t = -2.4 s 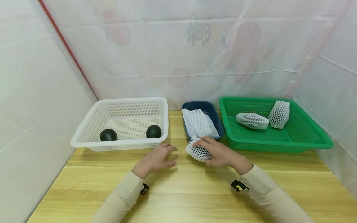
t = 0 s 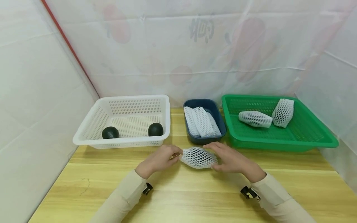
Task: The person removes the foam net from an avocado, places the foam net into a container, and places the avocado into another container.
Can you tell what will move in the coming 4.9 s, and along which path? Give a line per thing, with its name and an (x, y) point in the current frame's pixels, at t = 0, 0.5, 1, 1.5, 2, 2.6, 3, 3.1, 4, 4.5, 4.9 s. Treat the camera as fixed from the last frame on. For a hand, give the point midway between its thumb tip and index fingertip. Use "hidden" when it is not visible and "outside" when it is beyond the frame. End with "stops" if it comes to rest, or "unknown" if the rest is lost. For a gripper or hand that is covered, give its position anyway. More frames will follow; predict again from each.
dark green avocado: (198, 158) (198, 158) (196, 156) (194, 155) (190, 154) (189, 155) (189, 154) (189, 154) (190, 154) (186, 154) (183, 155)
white foam net sleeve: (199, 158) (199, 158) (198, 156) (199, 155) (205, 155) (206, 155) (205, 155) (203, 155) (201, 156) (207, 155) (213, 155)
left hand: (182, 158) (187, 155) (189, 160) (187, 160) (190, 156) (189, 156) (192, 155) (193, 155) (195, 156) (189, 156) (185, 157)
right hand: (210, 158) (211, 159) (212, 157) (215, 157) (221, 156) (221, 155) (214, 155) (211, 155) (206, 156) (214, 154) (221, 154)

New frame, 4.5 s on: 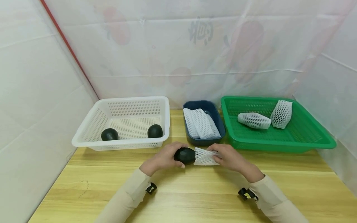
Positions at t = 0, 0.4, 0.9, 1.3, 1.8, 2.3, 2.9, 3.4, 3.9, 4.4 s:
dark green avocado: (186, 155) (183, 156) (180, 156) (177, 156) (172, 156) (169, 157) (166, 157) (167, 158) (168, 156) (167, 150)
white foam net sleeve: (207, 157) (213, 157) (218, 148) (223, 137) (221, 123) (218, 116) (216, 119) (216, 120) (216, 117) (216, 117)
left hand: (188, 158) (184, 158) (182, 159) (178, 159) (174, 159) (171, 160) (167, 161) (169, 161) (169, 158) (168, 151)
right hand: (214, 156) (221, 156) (224, 150) (228, 136) (227, 118) (224, 112) (223, 112) (224, 114) (219, 122) (211, 125)

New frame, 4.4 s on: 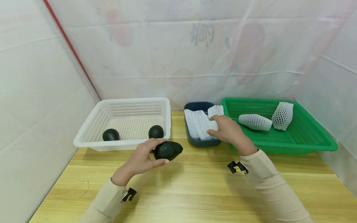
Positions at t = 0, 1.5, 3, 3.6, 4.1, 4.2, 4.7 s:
dark green avocado: (168, 151) (148, 131) (118, 124) stops
left hand: (169, 152) (149, 132) (159, 132) (179, 136) (188, 139) (189, 139) (199, 139)
right hand: (212, 126) (183, 135) (182, 132) (201, 129) (212, 125) (214, 124) (225, 118)

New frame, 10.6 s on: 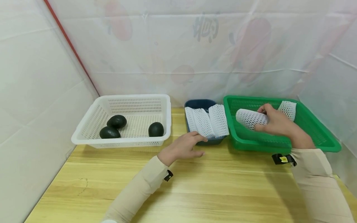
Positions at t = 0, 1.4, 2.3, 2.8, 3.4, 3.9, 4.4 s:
dark green avocado: (252, 120) (236, 131) (218, 140) (211, 146) (201, 154) (199, 153) (198, 152)
white foam net sleeve: (252, 120) (235, 130) (218, 140) (210, 146) (201, 154) stops
left hand: (209, 149) (192, 152) (184, 156) (178, 157) (172, 158) (174, 158) (176, 160)
right hand: (261, 120) (243, 132) (227, 144) (219, 151) (208, 158) (208, 155) (211, 154)

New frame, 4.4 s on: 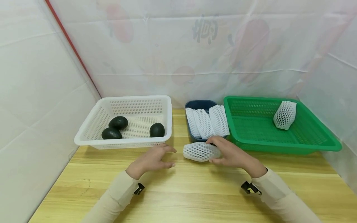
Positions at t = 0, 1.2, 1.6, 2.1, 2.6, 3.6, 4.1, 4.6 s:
white foam net sleeve: (200, 152) (203, 151) (203, 151) (203, 151) (204, 152) (207, 156) stops
left hand: (177, 160) (191, 150) (194, 153) (193, 151) (193, 152) (192, 157) stops
right hand: (212, 154) (218, 152) (218, 152) (218, 152) (221, 152) (226, 156) (225, 158) (223, 153)

